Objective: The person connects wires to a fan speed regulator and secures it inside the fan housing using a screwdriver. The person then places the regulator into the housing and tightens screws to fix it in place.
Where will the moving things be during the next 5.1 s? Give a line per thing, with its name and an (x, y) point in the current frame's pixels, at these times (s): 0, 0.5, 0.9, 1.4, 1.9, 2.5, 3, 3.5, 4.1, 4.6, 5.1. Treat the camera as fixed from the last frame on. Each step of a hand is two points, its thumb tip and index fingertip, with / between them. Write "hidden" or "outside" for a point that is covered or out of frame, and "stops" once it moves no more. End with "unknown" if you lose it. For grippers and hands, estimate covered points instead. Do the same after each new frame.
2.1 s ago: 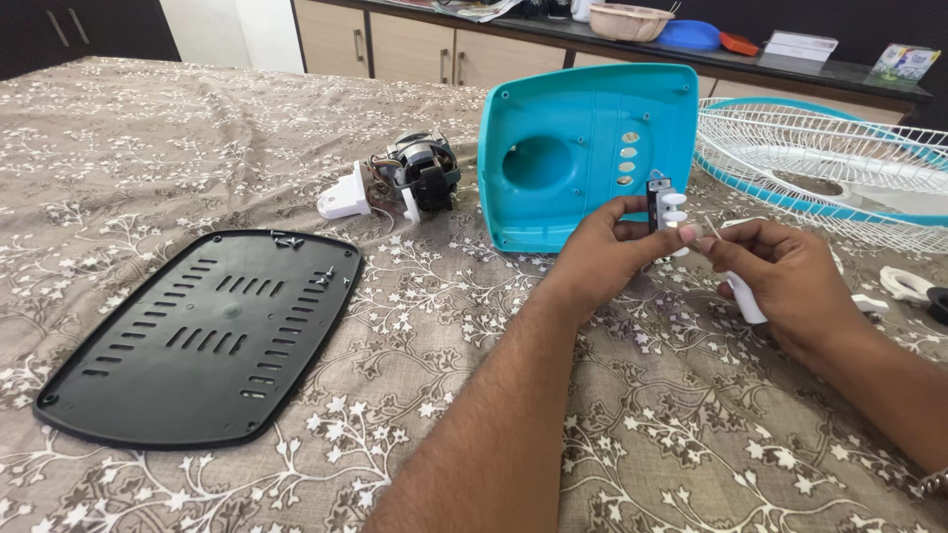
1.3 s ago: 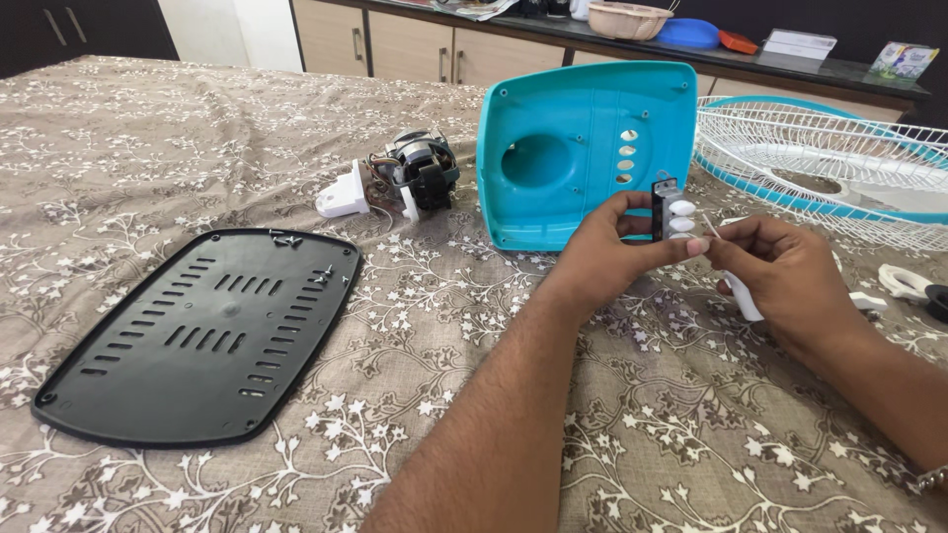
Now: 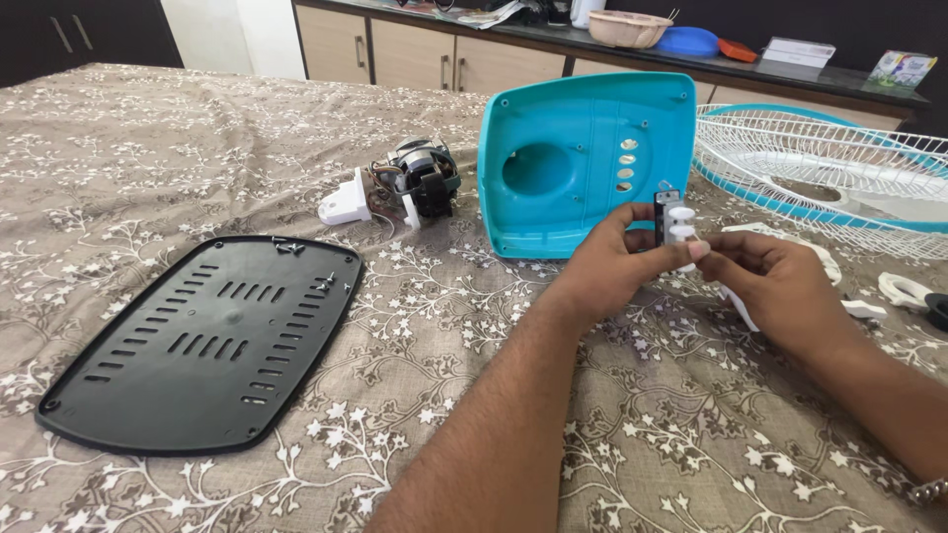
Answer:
white cylindrical capacitor: (741, 309) (746, 307) (744, 305) (744, 277) (727, 304) (730, 306) (732, 310) stops
left hand: (698, 249)/(666, 213) (697, 249)/(671, 208) (700, 249)/(667, 210) (692, 235)/(669, 229) (680, 230)/(658, 204) (686, 240)/(660, 204) (698, 259)/(664, 198) (684, 231)/(666, 208) (686, 231)/(668, 213) (689, 233)/(666, 217) (690, 238)/(668, 219)
right hand: (703, 256)/(697, 250) (707, 253)/(698, 252) (709, 252)/(699, 251) (699, 270)/(701, 255) (717, 248)/(694, 233) (710, 244)/(697, 241) (717, 246)/(709, 248) (723, 242)/(705, 240) (716, 255)/(714, 251) (711, 261)/(713, 252) (705, 266)/(709, 248)

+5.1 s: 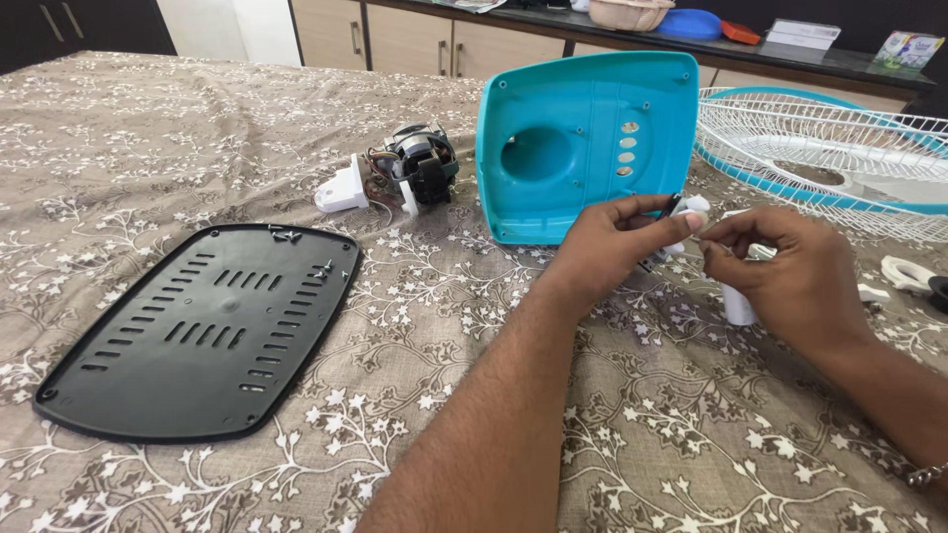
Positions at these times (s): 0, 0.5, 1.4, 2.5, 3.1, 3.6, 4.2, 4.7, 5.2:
black push-button speed regulator with white buttons: (678, 219) (682, 219) (687, 218) (680, 207) (690, 206) (682, 206) (683, 212) (676, 223) (646, 212)
white cylindrical capacitor: (738, 303) (738, 307) (742, 309) (739, 300) (738, 301) (742, 297) (740, 303) (727, 289) (714, 276)
left hand: (693, 224)/(670, 206) (693, 225)/(671, 206) (699, 229)/(685, 202) (685, 224)/(668, 196) (691, 225)/(686, 194) (686, 222)/(674, 196) (692, 222)/(675, 204) (690, 218)/(674, 216) (655, 186)/(640, 170)
right hand: (708, 253)/(712, 235) (706, 258)/(713, 239) (704, 259)/(712, 240) (695, 251)/(693, 238) (696, 250)/(683, 240) (707, 238)/(699, 236) (703, 252)/(708, 232) (702, 250)/(702, 233) (670, 297)/(711, 219)

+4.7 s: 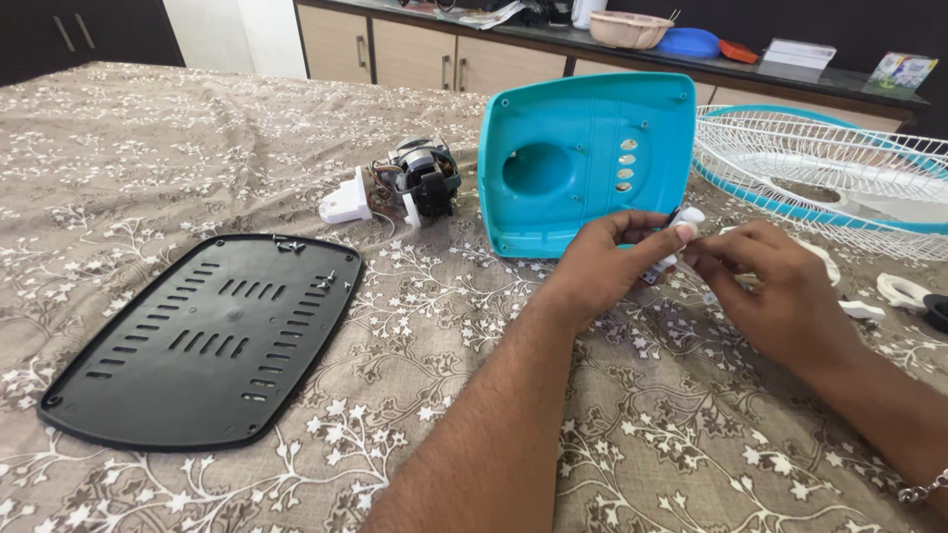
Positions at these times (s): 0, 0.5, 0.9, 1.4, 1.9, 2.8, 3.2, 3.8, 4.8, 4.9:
black push-button speed regulator with white buttons: (673, 238) (644, 228) (624, 225) (644, 221) (627, 228) (592, 239) (560, 271) stops
white cylindrical capacitor: (724, 304) (712, 291) (718, 273) (747, 228) (726, 234) (671, 282) (672, 281) (661, 295) stops
teal fan base housing: (587, 163) (587, 163) (587, 163) (587, 163) (587, 163) (587, 163) (587, 163) (604, 178) stops
left hand: (687, 234)/(672, 230) (653, 202)/(638, 186) (672, 256)/(621, 187) (676, 229)/(640, 202) (657, 249)/(603, 218) (601, 266)/(555, 231) (510, 191)/(452, 151) (502, 214)/(481, 177) (336, 303)/(318, 283) (340, 303)/(323, 282)
right hand: (699, 265)/(699, 248) (668, 311)/(708, 234) (689, 275)/(700, 251) (742, 233)/(749, 218) (741, 239)/(742, 217) (687, 285)/(695, 268) (679, 300)/(683, 268) (678, 313)/(668, 274) (686, 278)/(691, 262) (684, 282)/(690, 268)

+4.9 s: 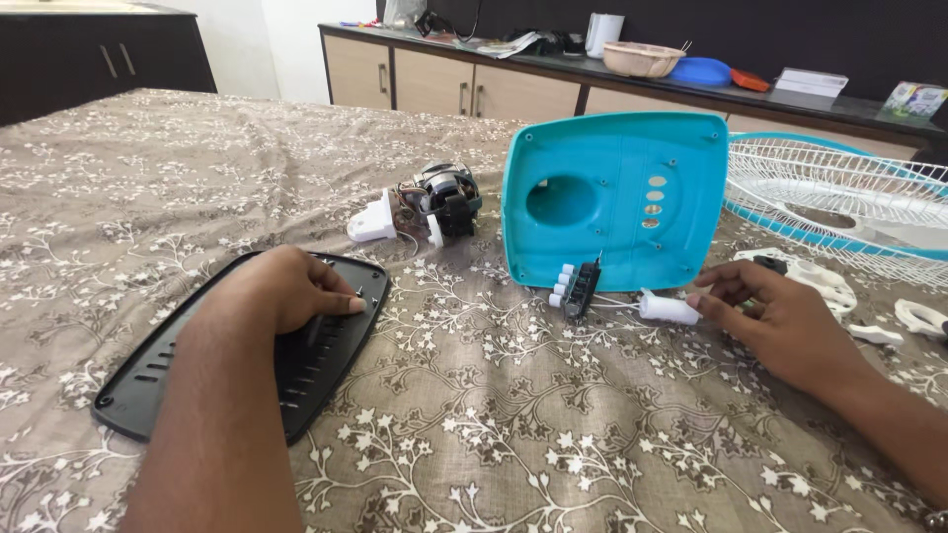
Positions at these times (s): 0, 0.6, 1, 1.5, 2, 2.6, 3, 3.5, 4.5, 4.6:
black push-button speed regulator with white buttons: (576, 287) (576, 287) (576, 287) (576, 287) (576, 287) (576, 287) (576, 287) (559, 292) (672, 240) (667, 248)
white cylindrical capacitor: (670, 309) (670, 309) (670, 309) (670, 309) (669, 311) (651, 311) (668, 313) (667, 308) (694, 181) (692, 179)
small metal screw: hidden hidden (692, 275) hidden hidden hidden hidden hidden (728, 187) (724, 183)
left hand: (362, 314)/(345, 295) (522, 263)/(514, 271) (686, 284)/(692, 246) (701, 279)/(709, 225) (619, 296)/(600, 264) (573, 290)/(566, 266) (667, 330)/(618, 279) (638, 309)/(638, 281) (680, 201)/(678, 149) (675, 206)/(674, 153)
right hand: (694, 299)/(700, 285) (713, 292)/(704, 278) (728, 280)/(699, 269) (724, 278)/(703, 273) (778, 248)/(756, 280) (721, 288)/(705, 280) (720, 289)/(702, 277) (733, 273)/(717, 271) (755, 196)/(734, 188) (748, 186)/(730, 178)

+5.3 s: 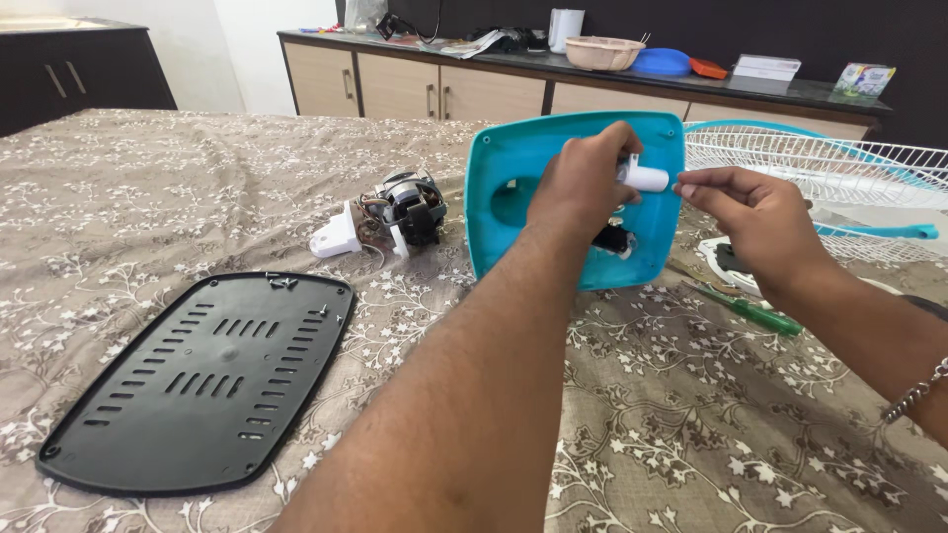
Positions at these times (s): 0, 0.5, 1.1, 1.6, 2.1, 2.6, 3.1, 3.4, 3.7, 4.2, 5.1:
white cylindrical capacitor: (644, 178) (654, 196) (646, 175) (661, 188) (663, 192) (662, 194) (661, 196) (659, 197) (660, 195) (662, 194) (652, 195)
teal fan base housing: (575, 200) (582, 204) (571, 199) (582, 215) stops
small metal screw: (674, 187) (682, 181) (649, 222) (666, 238) (688, 177) (661, 178) (658, 174) (654, 178) hidden hidden (648, 176)
left hand: (637, 202)/(633, 147) (629, 203)/(645, 164) (625, 198)/(629, 153) (638, 210)/(643, 158) (641, 215)/(650, 164) (642, 215)/(651, 167) (643, 218)/(654, 167) (644, 218)/(656, 168) (643, 216)/(657, 168) (643, 216)/(658, 169) (645, 216)/(645, 155)
right hand: (693, 193)/(678, 185) (698, 191)/(682, 183) (663, 232)/(650, 232) (685, 250)/(669, 247) (710, 191)/(698, 188) (677, 185)/(669, 186) (671, 184)/(666, 185) (667, 187)/(659, 189) (661, 182)/(658, 191) (667, 178)/(660, 180) (658, 194)/(664, 182)

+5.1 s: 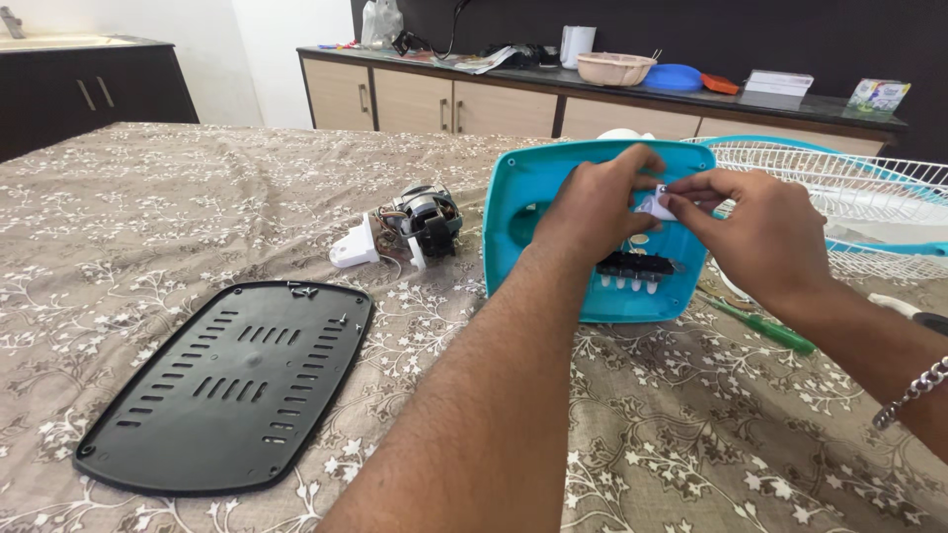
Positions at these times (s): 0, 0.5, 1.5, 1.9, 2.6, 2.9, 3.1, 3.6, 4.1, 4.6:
green-handled screwdriver: (764, 327) (764, 327) (859, 180) (744, 193) (729, 197) (733, 188) (731, 188) (727, 197) stops
right hand: (671, 207)/(677, 195) (742, 211)/(749, 228) (882, 174)/(867, 172) (739, 197)/(752, 172) (734, 197)/(745, 174) (737, 184)/(747, 165) (732, 189)/(744, 168) (721, 195)/(757, 144) (719, 202)/(723, 163) (727, 197)/(735, 158)

